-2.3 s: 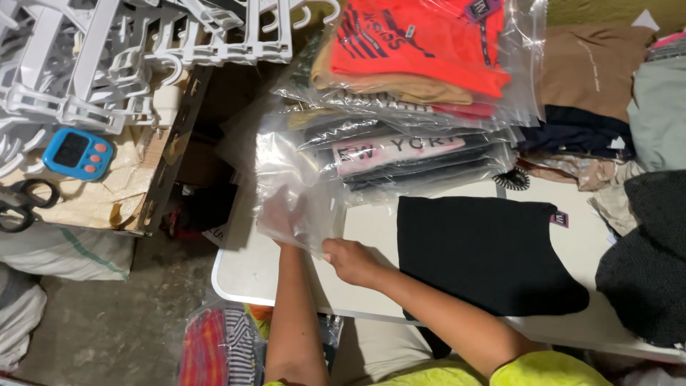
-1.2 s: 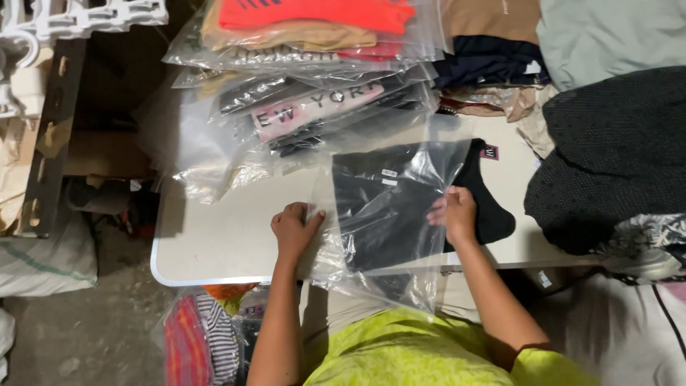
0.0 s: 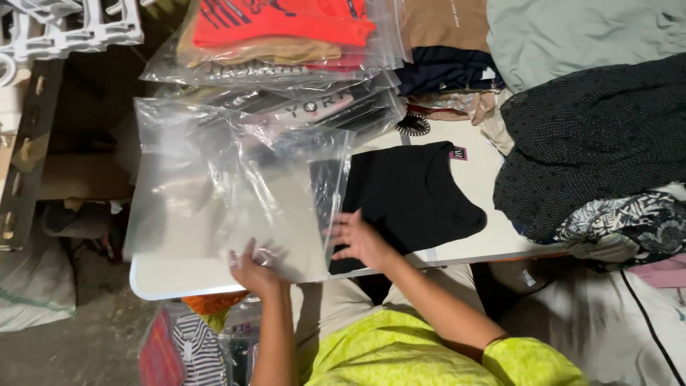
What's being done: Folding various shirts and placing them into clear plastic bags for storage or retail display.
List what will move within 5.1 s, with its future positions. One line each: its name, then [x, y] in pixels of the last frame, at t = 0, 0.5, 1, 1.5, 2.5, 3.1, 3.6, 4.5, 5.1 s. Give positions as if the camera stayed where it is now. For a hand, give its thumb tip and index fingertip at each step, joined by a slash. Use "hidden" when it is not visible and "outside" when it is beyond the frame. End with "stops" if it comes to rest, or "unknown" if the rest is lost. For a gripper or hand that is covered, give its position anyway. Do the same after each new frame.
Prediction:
clear plastic zip bag: [241, 188] [253, 199] [268, 219] [251, 230] [253, 228] [256, 229] [254, 218] [217, 209] [267, 235]
black sleeveless top with pink tag: [394, 204] [394, 204] [394, 204] [394, 204] [394, 204] [394, 204] [394, 204] [392, 197] [416, 199]
left hand: [247, 253]/[230, 252] [291, 252]/[298, 246] [251, 254]/[217, 265] [341, 233]/[333, 223] [342, 233]/[337, 229] [343, 240]/[339, 231] [286, 221]/[286, 219] [269, 219]/[269, 216] [358, 239]/[360, 221]
right hand: [355, 212]/[331, 219] [341, 215]/[339, 221] [360, 218]/[365, 225] [345, 241]/[345, 238] [344, 238]/[344, 240] [344, 234]/[345, 238] [354, 220]/[360, 208] [327, 224]/[330, 192] [411, 210]/[404, 179]

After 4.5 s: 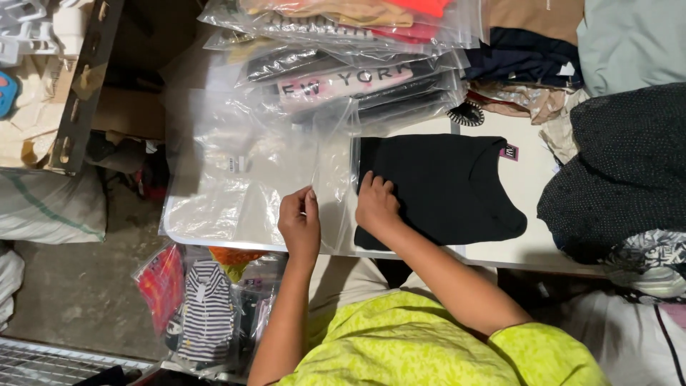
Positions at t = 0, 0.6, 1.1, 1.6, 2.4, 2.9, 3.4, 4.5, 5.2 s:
clear plastic zip bag: [260, 174] [302, 207] [297, 202] [296, 203] [296, 198] [296, 201] [302, 200] [466, 157] [431, 187]
black sleeveless top with pink tag: [437, 191] [463, 197] [439, 209] [427, 214] [362, 211] [360, 212] [358, 207] [478, 191] [430, 198]
left hand: [311, 193]/[310, 189] [394, 227]/[399, 209] [361, 204]/[361, 193] [387, 244]/[386, 210] [377, 266]/[364, 223] [377, 267]/[372, 227] [388, 271]/[389, 231] [434, 256]/[446, 220] [391, 273]/[415, 232]
right hand: [363, 206]/[371, 173] [455, 207]/[454, 173] [389, 233]/[376, 203] [374, 220]/[358, 200] [331, 190]/[326, 174] [363, 181]/[362, 167] [362, 156]/[356, 138] [422, 176]/[438, 178] [378, 159]/[387, 159]

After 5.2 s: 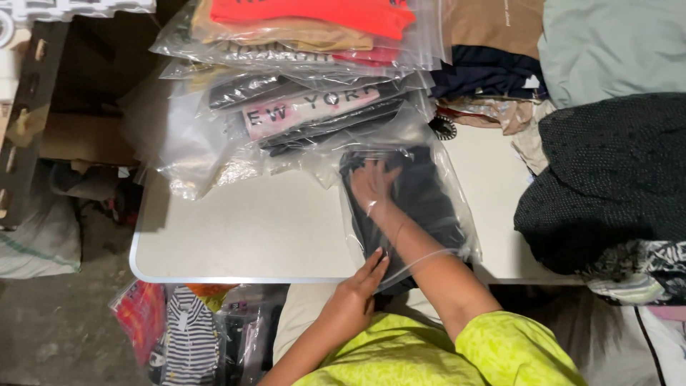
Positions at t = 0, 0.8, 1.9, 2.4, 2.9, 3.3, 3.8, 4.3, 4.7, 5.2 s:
clear plastic zip bag: [405, 204] [395, 198] [405, 218] [402, 213] [400, 197] [392, 193] [391, 192] [383, 180] [378, 185] [379, 200]
black sleeveless top with pink tag: [407, 212] [398, 209] [402, 220] [399, 216] [405, 205] [399, 203] [394, 199] [382, 177] [375, 181] [378, 202]
stack of bagged shirts: [305, 70] [305, 70] [329, 62] [320, 55] [316, 62] stops
left hand: [365, 300]/[386, 257] [368, 309]/[396, 272] [299, 123]/[306, 129] [289, 125]/[291, 130] [338, 173]/[292, 170] [354, 217]/[322, 197] [358, 222]/[334, 198] [388, 270]/[365, 235] [342, 274]/[348, 239] [337, 290]/[346, 254]
right hand: [353, 175]/[362, 173] [334, 188]/[334, 168] [355, 175]/[360, 148] [351, 169]/[360, 142] [347, 195]/[336, 166] [330, 185]/[325, 162] [331, 185]/[331, 161] [426, 190]/[448, 168] [420, 186]/[433, 160] [427, 226]/[430, 205]

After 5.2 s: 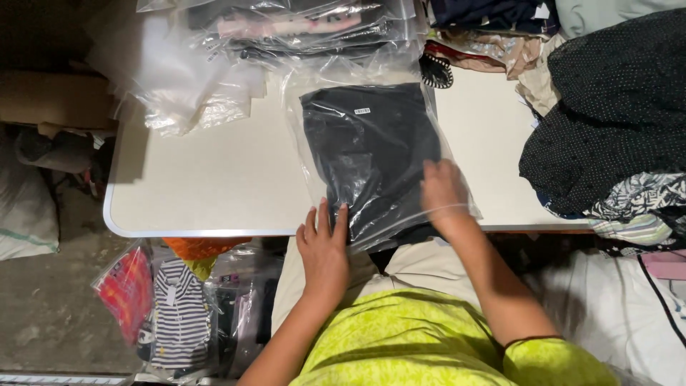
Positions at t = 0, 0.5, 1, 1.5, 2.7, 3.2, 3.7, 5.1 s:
clear plastic zip bag: [373, 155] [379, 159] [374, 153] [372, 167] [373, 187] [372, 185] [373, 160] [357, 131]
black sleeveless top with pink tag: [373, 163] [380, 164] [373, 154] [372, 173] [372, 177] [372, 175] [373, 149] [357, 129]
left hand: [333, 244]/[341, 205] [356, 246]/[368, 213] [352, 252]/[367, 219] [334, 282]/[360, 242] [343, 134]/[323, 109] [316, 124]/[289, 110] [306, 115]/[298, 109] [377, 227]/[381, 198]
right hand: [422, 185]/[424, 163] [364, 139]/[383, 112] [355, 122]/[368, 97] [351, 117]/[368, 90] [375, 120]/[384, 94] [403, 109]/[419, 91] [419, 87]/[429, 86] [417, 217]/[410, 197]

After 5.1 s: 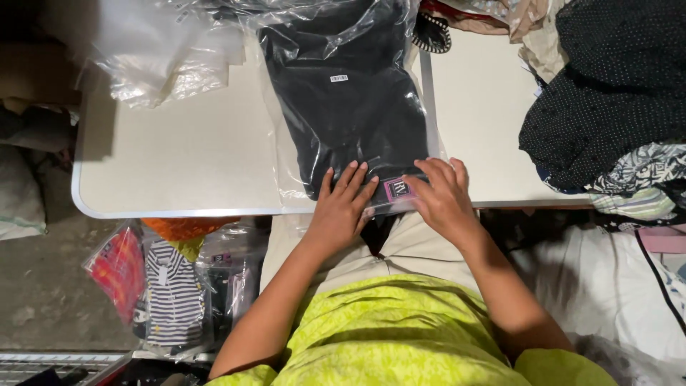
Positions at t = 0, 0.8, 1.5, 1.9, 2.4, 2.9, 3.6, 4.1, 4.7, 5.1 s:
left hand: [370, 210]/[374, 179] [367, 210]/[372, 186] [366, 210]/[366, 198] [356, 209]/[360, 199] [368, 218]/[374, 205] [378, 198]/[376, 194] [435, 184]/[427, 180] [439, 181]/[434, 176] [421, 185]/[415, 181] [416, 186]/[414, 183]
right hand: [413, 199]/[405, 178] [380, 200]/[380, 185] [409, 205]/[401, 194] [414, 207]/[409, 200] [421, 213]/[417, 200] [439, 183]/[439, 180] [446, 180]/[446, 177] [445, 177]/[446, 176] [441, 179]/[440, 174] [434, 181]/[433, 181]

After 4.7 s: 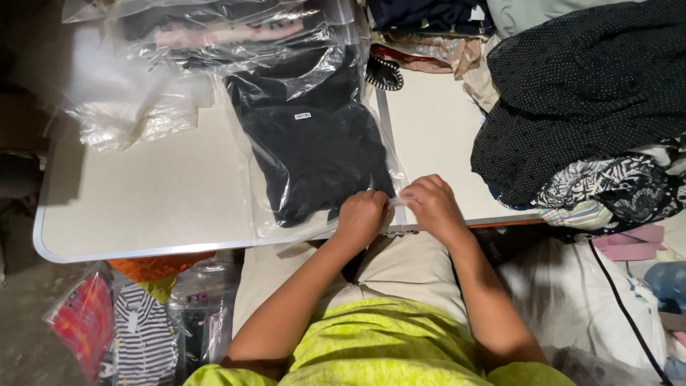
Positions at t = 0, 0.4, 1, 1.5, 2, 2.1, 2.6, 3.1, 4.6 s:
left hand: [387, 208]/[382, 204] [383, 209]/[382, 206] [371, 212]/[371, 208] [372, 213]/[371, 211] [360, 213]/[358, 211] [361, 213]/[359, 212] [347, 218]/[349, 213] [351, 219]/[348, 220] [326, 224]/[325, 223]
right hand: [405, 201]/[404, 197] [398, 203]/[397, 203] [392, 207]/[391, 205] [393, 204]/[385, 204] [375, 209]/[376, 210] [376, 208]/[375, 210] [377, 207]/[377, 209] [367, 212]/[363, 214] [341, 220]/[338, 220]

